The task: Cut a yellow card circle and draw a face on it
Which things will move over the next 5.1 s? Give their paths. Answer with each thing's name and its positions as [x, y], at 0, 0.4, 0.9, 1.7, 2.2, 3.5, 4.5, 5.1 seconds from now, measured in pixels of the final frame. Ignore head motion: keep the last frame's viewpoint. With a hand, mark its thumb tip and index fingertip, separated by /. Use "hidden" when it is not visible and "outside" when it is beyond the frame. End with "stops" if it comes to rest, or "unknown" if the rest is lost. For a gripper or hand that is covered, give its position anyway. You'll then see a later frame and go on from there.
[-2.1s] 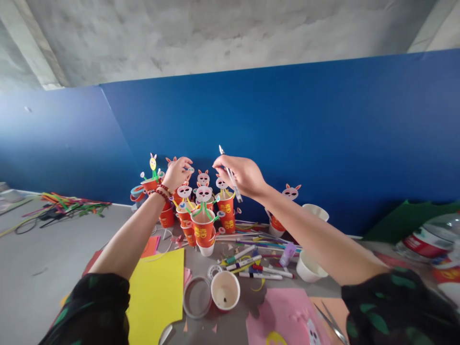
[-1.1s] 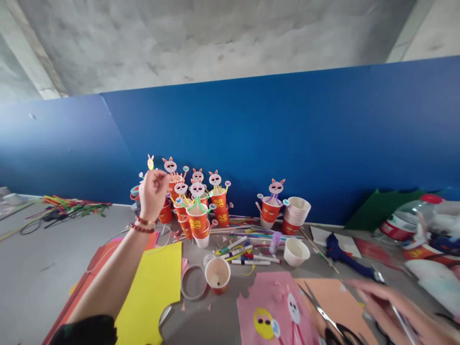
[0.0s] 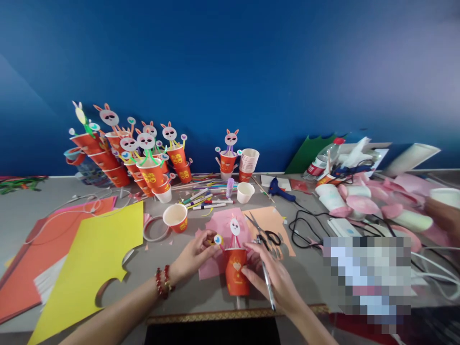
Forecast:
clear pen with black grip: [267, 282] [252, 281] [234, 271] [231, 244] [231, 244] [232, 239] [229, 245] [229, 245]
red paper cup bunny puppet with pink straws: [236, 262] [213, 268] [199, 272] [197, 263] [199, 255] [202, 254] [199, 255] [198, 254]
left hand: [220, 247]/[220, 239] [209, 234]/[216, 236] [210, 231]/[210, 237] [204, 233]/[204, 241] [207, 237]/[203, 244] [208, 243]/[209, 253] [207, 244]/[205, 259] [206, 244]/[204, 259]
right hand: [246, 267]/[246, 247] [230, 270]/[228, 265] [218, 273]/[211, 271] [214, 233]/[208, 226] [218, 232]/[211, 227] [215, 239]/[210, 239] [211, 242]/[208, 244] [211, 243]/[208, 245]

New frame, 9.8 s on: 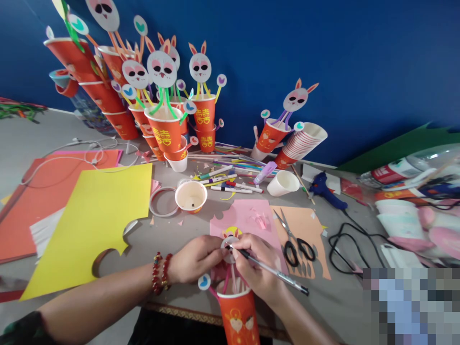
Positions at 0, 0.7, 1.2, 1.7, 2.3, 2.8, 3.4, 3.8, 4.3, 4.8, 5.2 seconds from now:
clear pen with black grip: [270, 269] [270, 268] [271, 268] [274, 268] [273, 268] [280, 266] [280, 271] [275, 274] [275, 271] stops
left hand: [229, 248]/[223, 263] [228, 248]/[220, 261] [227, 248]/[220, 262] [227, 247]/[219, 261] [228, 247]/[219, 261] [230, 248]/[219, 261] [235, 256]/[225, 265] stops

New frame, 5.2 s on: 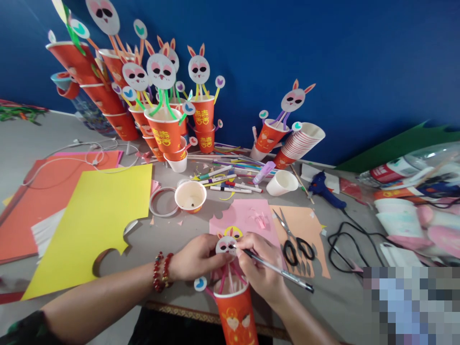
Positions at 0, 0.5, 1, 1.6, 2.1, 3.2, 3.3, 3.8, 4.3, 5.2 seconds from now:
left hand: [232, 254]/[225, 263] [233, 254]/[223, 263] [233, 254]/[224, 264] [233, 255]/[223, 263] [231, 255]/[229, 254] stops

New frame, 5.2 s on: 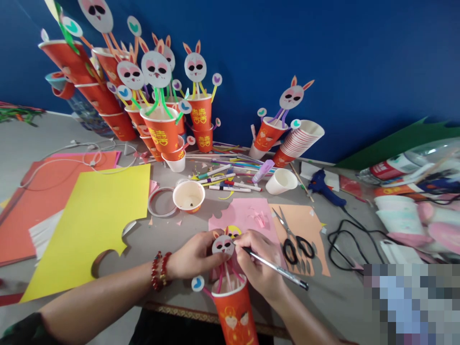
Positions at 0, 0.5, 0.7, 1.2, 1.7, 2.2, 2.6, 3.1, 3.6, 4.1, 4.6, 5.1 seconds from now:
clear pen with black grip: [272, 265] [273, 264] [276, 265] [273, 265] [273, 265] [269, 270] [266, 270] [269, 270] [267, 271] [262, 281] [260, 278] [261, 277]
right hand: [241, 245]/[239, 253] [242, 245]/[239, 255] [243, 246]/[240, 254] [243, 246]/[240, 255] [243, 246]/[241, 255] [237, 249]/[234, 255] [236, 248]/[233, 254] [237, 249]/[235, 255] [236, 251]/[233, 255] [228, 258]/[227, 261] stops

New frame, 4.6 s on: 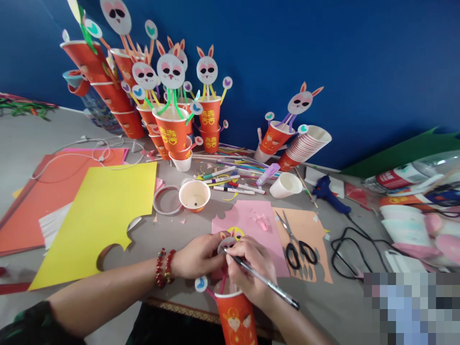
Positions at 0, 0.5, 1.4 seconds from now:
clear pen with black grip: [264, 280] [264, 279] [286, 282]
right hand: [231, 257]/[230, 260] [231, 256]/[231, 259] [247, 251]/[246, 253]

